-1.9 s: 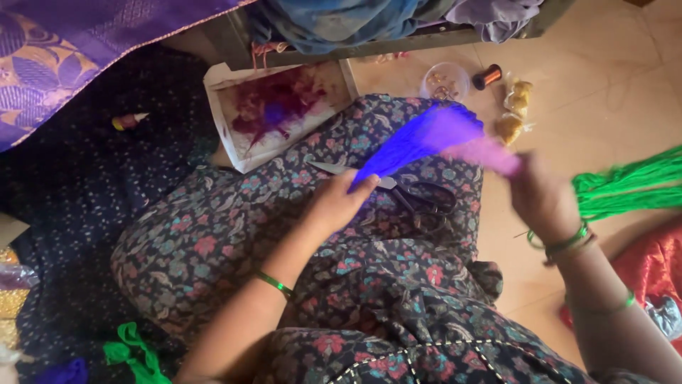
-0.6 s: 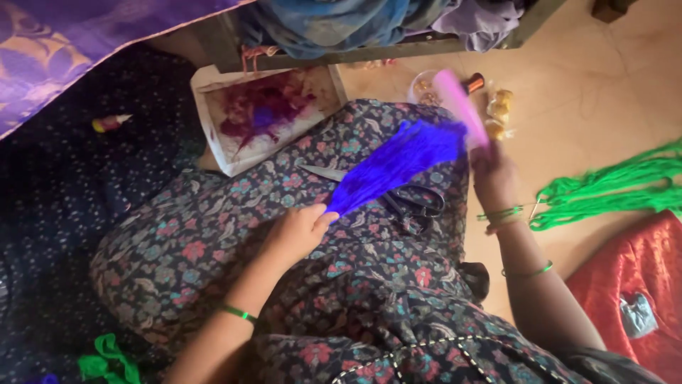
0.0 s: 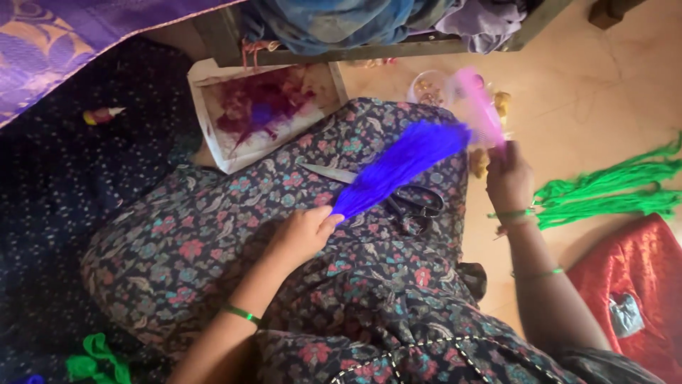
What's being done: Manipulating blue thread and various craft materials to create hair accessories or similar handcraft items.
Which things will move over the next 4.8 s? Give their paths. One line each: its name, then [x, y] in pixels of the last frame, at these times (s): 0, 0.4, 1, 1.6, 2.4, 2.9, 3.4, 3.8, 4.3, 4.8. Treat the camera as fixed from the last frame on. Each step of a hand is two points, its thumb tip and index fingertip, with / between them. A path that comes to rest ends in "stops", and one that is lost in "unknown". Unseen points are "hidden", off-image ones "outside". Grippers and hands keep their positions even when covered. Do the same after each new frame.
pink comb: [480, 109] [450, 127] [496, 123] [500, 123] [344, 184] stops
thick blue thread bundle: [394, 165] [383, 171] [389, 173] [382, 172] [225, 119] [177, 103] [203, 105] [202, 97] [252, 113] [257, 136]
left hand: [336, 215]/[327, 222] [328, 220]/[318, 228] [325, 222]/[313, 229] [319, 218]/[311, 225] [252, 107]/[196, 80] [147, 19]/[106, 10] [198, 22]/outside [176, 24]/[154, 14] [240, 83]/[221, 68] [205, 126]/[202, 114]
right hand: [490, 155]/[492, 152] [479, 161]/[477, 159] [501, 165]/[502, 169] [507, 163]/[507, 166] [261, 109]/[241, 70] [242, 53]/[239, 51] [208, 91]/[196, 44] [279, 75]/[279, 77] [305, 112]/[289, 60] [397, 99]/[392, 107]

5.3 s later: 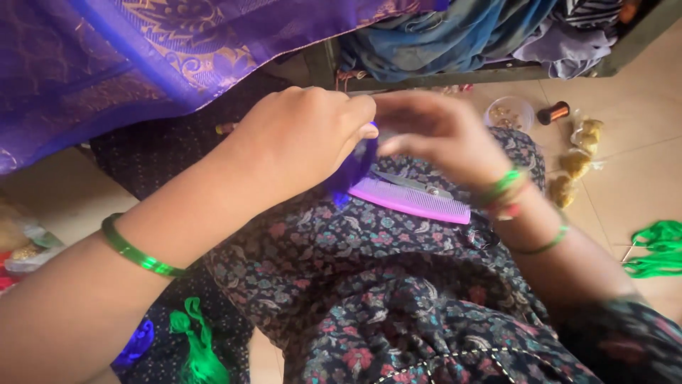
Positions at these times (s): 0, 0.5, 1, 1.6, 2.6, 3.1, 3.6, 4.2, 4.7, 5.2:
thick blue thread bundle: [357, 160] [354, 157] [367, 136] [360, 180] [279, 269] [278, 276] [287, 262] [282, 250] stops
thin blue thread strand: hidden hidden hidden hidden [262, 223] [231, 263] outside [359, 159] [323, 175] [294, 194]
left hand: [370, 133]/[348, 125] [342, 136]/[337, 130] [363, 133]/[365, 129] [353, 180]/[352, 206] [212, 267]/[225, 272] [173, 329]/[180, 324] [85, 337]/[81, 334] [329, 162]/[332, 171] [296, 177]/[301, 182] [226, 216]/[229, 214]
right hand: [389, 146]/[378, 104] [458, 141]/[448, 141] [499, 122]/[494, 124] [425, 179]/[420, 179] [291, 277]/[282, 268] [321, 252]/[324, 242] [325, 250]/[319, 241] [400, 163]/[392, 156] [354, 179]/[349, 182] [371, 172]/[372, 178]

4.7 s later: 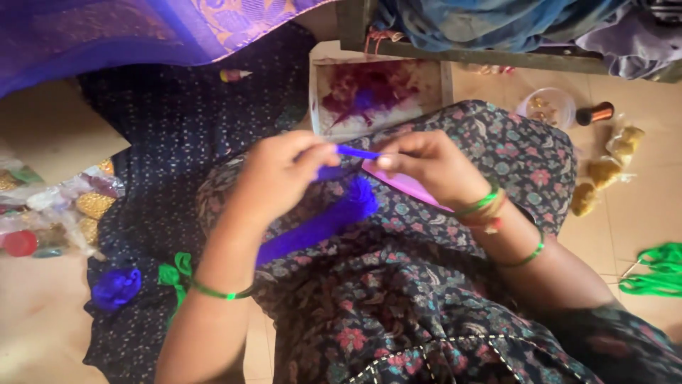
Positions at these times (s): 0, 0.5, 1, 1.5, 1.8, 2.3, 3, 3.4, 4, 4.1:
thin blue thread strand: [354, 154] [317, 169] [374, 159] [353, 150] [356, 135] [366, 121] [358, 120] [392, 123] [358, 153] [360, 147]
left hand: [328, 152]/[330, 158] [243, 180]/[246, 178] [343, 155]/[348, 160] [358, 142]/[354, 134] [360, 133]/[357, 122] [347, 105]/[346, 101] [357, 103]/[348, 98] [336, 126]/[334, 121] [335, 141]/[335, 160] [308, 158]/[313, 169]
right hand: [385, 163]/[378, 165] [402, 158]/[401, 164] [438, 138]/[436, 137] [411, 150]/[403, 126] [372, 145]/[363, 130] [414, 128]/[408, 128] [373, 134]/[364, 120] [486, 122]/[478, 123] [403, 152]/[396, 150] [425, 142]/[420, 140]

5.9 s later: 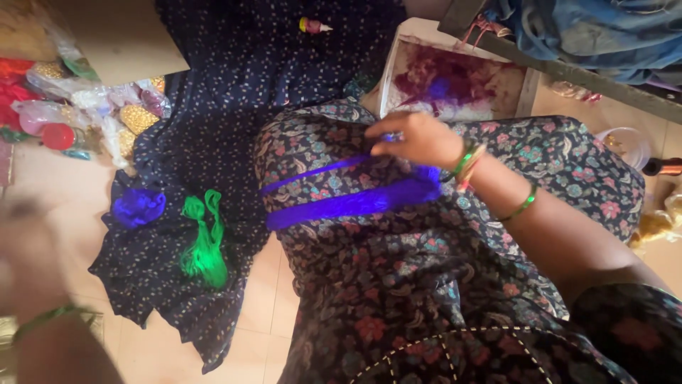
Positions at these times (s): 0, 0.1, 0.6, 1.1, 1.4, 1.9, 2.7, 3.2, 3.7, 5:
black-handled scissors: [519, 190] [519, 190] [519, 190] [519, 190] [519, 190] [519, 190] [519, 190] [519, 190] [573, 246] [514, 164]
thin blue thread strand: hidden [34, 185] [418, 97] [388, 105] [397, 99] [410, 124] [385, 138] [410, 140] [384, 140] [423, 116]
thin blue thread strand: [325, 170] [346, 153] stops
right hand: [377, 155]/[371, 140] [386, 133]/[381, 113] [440, 112]/[433, 116] [467, 123]/[456, 127] [487, 119]/[479, 123] [425, 128]/[412, 114] [471, 152]/[468, 144] [548, 192]/[548, 186] [571, 293]/[572, 268] [507, 234]/[505, 224]

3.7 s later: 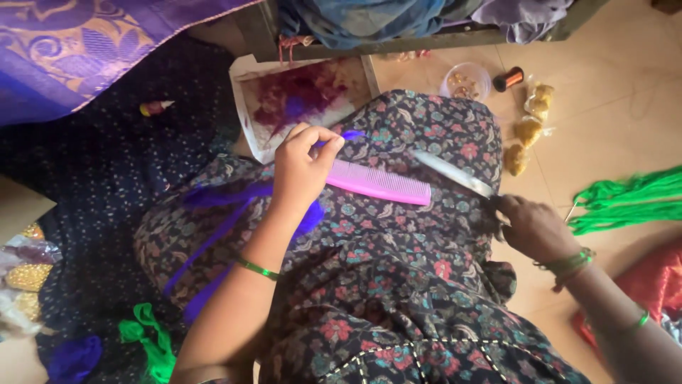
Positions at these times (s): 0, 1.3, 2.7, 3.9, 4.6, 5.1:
black-handled scissors: [482, 189] [381, 160] [422, 143] stops
thin blue thread strand: [261, 192] [281, 157] [235, 167] [425, 215] [366, 205] [366, 207]
left hand: [339, 141]/[333, 143] [285, 108]/[289, 112] [306, 111]/[308, 116] [358, 160]/[366, 159] [337, 132]/[339, 126] [337, 134]/[334, 130]
right hand: [502, 227]/[493, 205] [409, 218]/[409, 206] [467, 74]/[472, 70] [447, 44]/[448, 37] [357, 144]/[357, 132] [350, 147]/[355, 135]

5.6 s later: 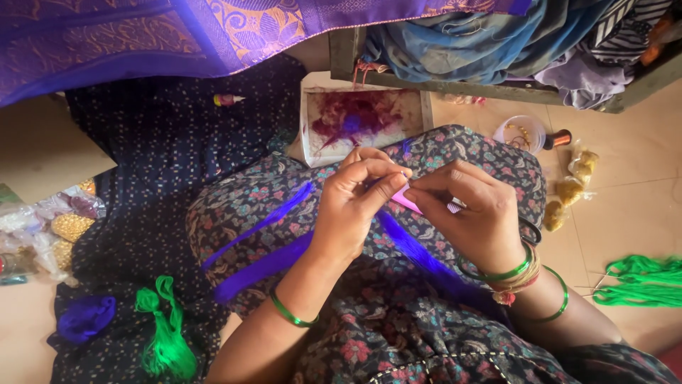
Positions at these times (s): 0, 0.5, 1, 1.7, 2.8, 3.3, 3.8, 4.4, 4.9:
thin blue thread strand: [416, 252] [414, 252] [407, 246] [388, 151] [665, 175] [630, 250] [618, 249] [591, 246] [591, 246]
thin blue thread strand: [261, 225] [261, 225] [261, 225] [261, 225] [261, 225] [261, 225] [261, 225] [264, 205] [298, 190]
long metal needle: [409, 183] [410, 201] [397, 198] [372, 191] hidden hidden hidden hidden hidden
left hand: [403, 182]/[404, 177] [403, 197]/[405, 190] [403, 193]/[406, 186] [375, 165]/[377, 167] [363, 157]/[367, 148] [254, 153]/[254, 146] [260, 218]/[245, 200] [254, 217]/[244, 208] [293, 195]/[288, 192]
right hand: [413, 192]/[420, 185] [418, 190]/[416, 182] [416, 181]/[414, 157] [436, 155]/[423, 141] outside [587, 239]/[584, 232] [489, 137]/[481, 126] [340, 217]/[329, 209] [316, 202]/[302, 185]

